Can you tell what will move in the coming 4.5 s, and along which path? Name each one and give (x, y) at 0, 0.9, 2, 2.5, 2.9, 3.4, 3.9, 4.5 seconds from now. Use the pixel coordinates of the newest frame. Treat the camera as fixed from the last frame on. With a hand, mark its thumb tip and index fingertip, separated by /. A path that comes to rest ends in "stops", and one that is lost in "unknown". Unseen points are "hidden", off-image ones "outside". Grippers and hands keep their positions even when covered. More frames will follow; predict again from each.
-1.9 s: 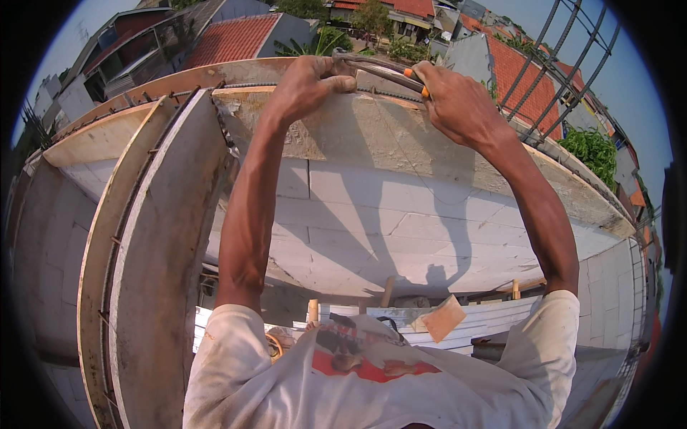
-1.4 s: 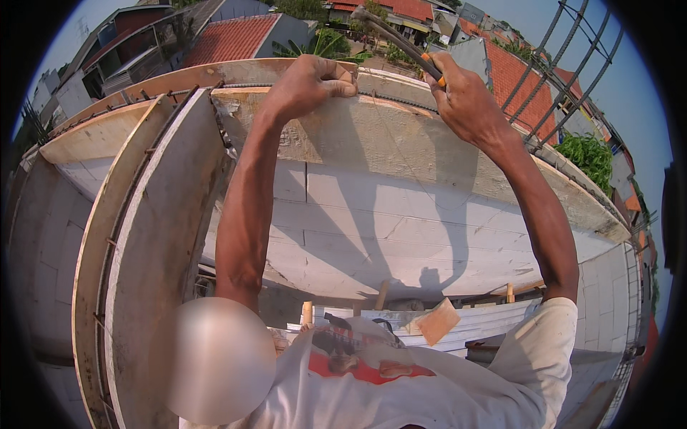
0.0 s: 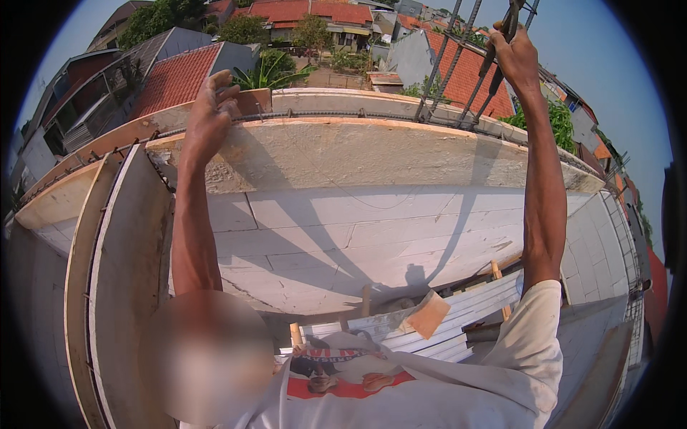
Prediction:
steel pincers with orange handle tips: (507, 30) (471, 63) stops
left hand: (230, 103)/(228, 73) (232, 99)/(234, 78) (283, 143)/(247, 89) (276, 121)/(231, 102) (276, 121)/(201, 115) (276, 132)/(262, 123) (281, 122)/(264, 117) (231, 149)/(201, 131)
right hand: (489, 27)/(492, 25) (289, 145)/(291, 139) (257, 165)/(265, 166) (260, 174)/(271, 167) (226, 139)/(242, 136) (241, 99)/(242, 105) (285, 89)/(286, 96) (252, 119)/(254, 116)

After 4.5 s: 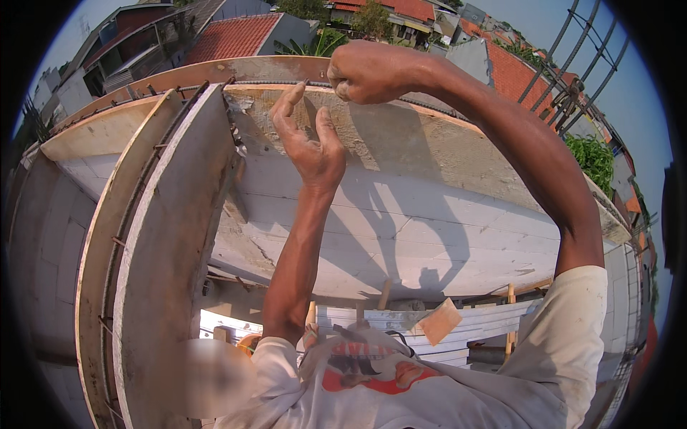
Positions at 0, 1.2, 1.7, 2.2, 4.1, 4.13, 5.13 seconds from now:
thin tie wire: hidden (414, 135) (405, 86) (397, 53) (415, 1) (416, 3) (396, 7)
left hand: (326, 114)/(302, 87) (345, 76)/(359, 57) (369, 101)/(340, 68) (362, 93)/(334, 85) (341, 57)/(345, 51) (337, 57)/(341, 51) (332, 60)/(333, 58)
right hand: (355, 90)/(357, 88) (493, 178)/(481, 166) (315, 151)/(310, 135) (438, 20)/(442, 18) (379, 73)/(373, 67) (379, 75)/(374, 69) (369, 81)/(371, 76)

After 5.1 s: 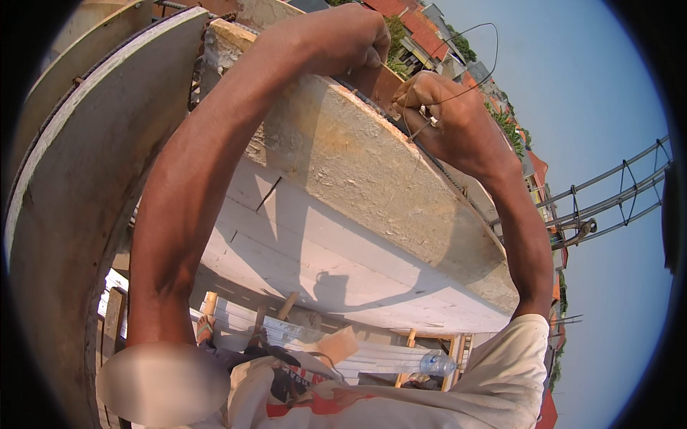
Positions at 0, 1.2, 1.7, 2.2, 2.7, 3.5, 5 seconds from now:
thin tie wire: (495, 54) (485, 68) (474, 54) (427, 71) (397, 89) (416, 83) (369, 89)
right hand: (405, 112)/(414, 108) (399, 110)/(391, 103) (392, 104)/(383, 95) (392, 96)/(382, 88) (384, 90)/(382, 84) (381, 105)/(381, 98) (377, 86)/(371, 94)

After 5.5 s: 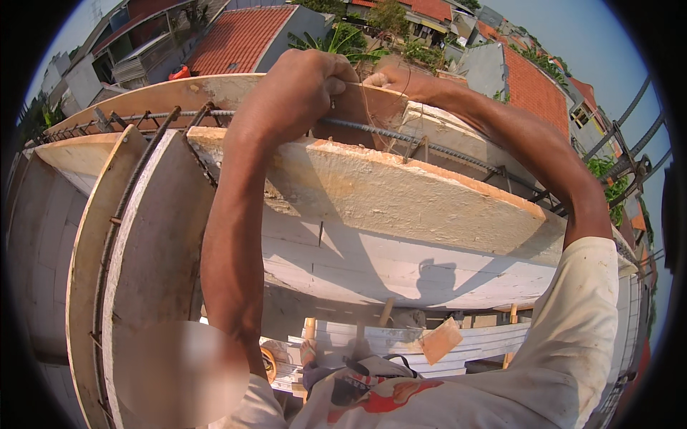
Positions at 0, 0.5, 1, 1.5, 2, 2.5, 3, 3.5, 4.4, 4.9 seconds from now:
thin tie wire: (367, 107) (374, 98) (364, 107) (361, 115) (359, 112) (386, 100) (373, 110) (382, 111) (399, 157) (371, 76)
left hand: (337, 86)/(347, 84) (337, 85)/(343, 82) (336, 88)/(341, 81) (357, 102)/(396, 82) (337, 84)/(377, 73) (347, 96)/(368, 81) (347, 90)/(356, 76) (373, 83)/(356, 77) (372, 94)/(348, 107) (362, 90)/(352, 98)
right hand: (363, 100)/(362, 107) (361, 98)/(355, 101) (356, 103)/(357, 109) (356, 95)/(353, 97) (364, 95)/(371, 89) (378, 61)/(383, 59) (360, 59)/(367, 75) (372, 49)/(357, 55) (323, 93)/(317, 89) (360, 16)/(345, 23)

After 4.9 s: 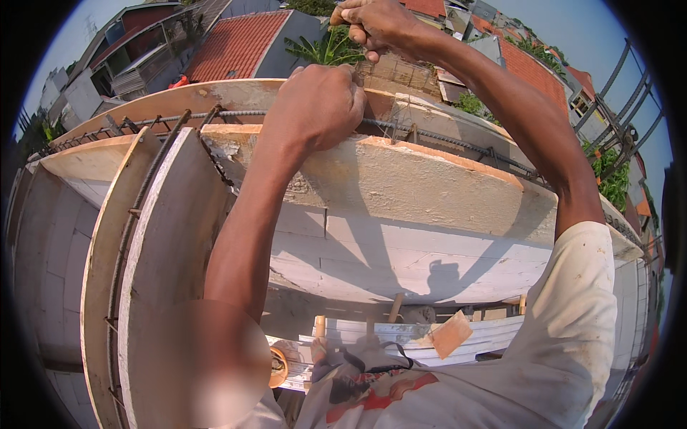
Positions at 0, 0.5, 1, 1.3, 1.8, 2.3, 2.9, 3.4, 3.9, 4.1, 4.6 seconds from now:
thin tie wire: (362, 75) (358, 107) (388, 127) (402, 135) (407, 101) (387, 147) hidden hidden (392, 112) (397, 115) (409, 122)
left hand: (353, 87)/(344, 96) (350, 91)/(359, 85) (354, 111)/(380, 97) (374, 127)/(384, 114) (391, 130)/(384, 94) (292, 96)/(269, 64) (281, 93)/(269, 62) (285, 91)/(278, 58) (292, 91)/(288, 61) (287, 91)/(282, 63) (305, 90)/(303, 60)
right hand: (347, 21)/(334, 28) (370, 54)/(354, 45) (407, 171)/(398, 162) (434, 147)/(419, 146) (423, 102)/(416, 98) (397, 185)/(394, 169) (357, 157)/(350, 147) (365, 117)/(350, 112) (386, 100)/(385, 91) (370, 162)/(368, 147) (403, 108)/(420, 102)

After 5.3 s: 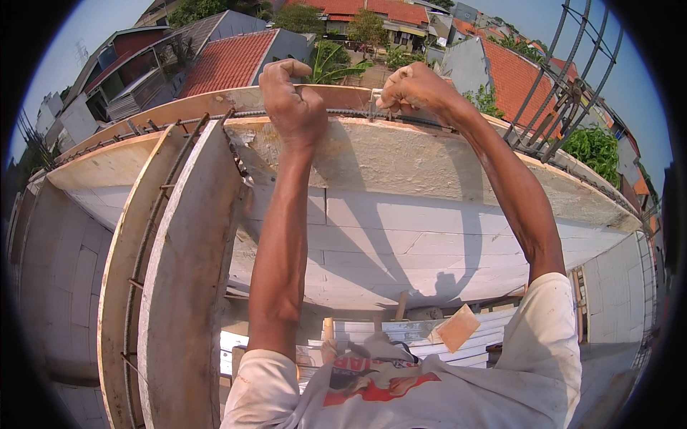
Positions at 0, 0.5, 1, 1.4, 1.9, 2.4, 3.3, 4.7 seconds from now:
left hand: (299, 90)/(304, 73) (299, 86)/(300, 71) (297, 84)/(299, 70) (297, 78)/(301, 68) (297, 77)/(299, 65) (310, 396)/(309, 391) outside outside
right hand: (380, 101)/(388, 105) (353, 110)/(349, 78) (354, 106)/(351, 100) (356, 105)/(352, 97) (356, 85)/(341, 65) (337, 227)/(323, 207) outside (446, 314)/(447, 312)

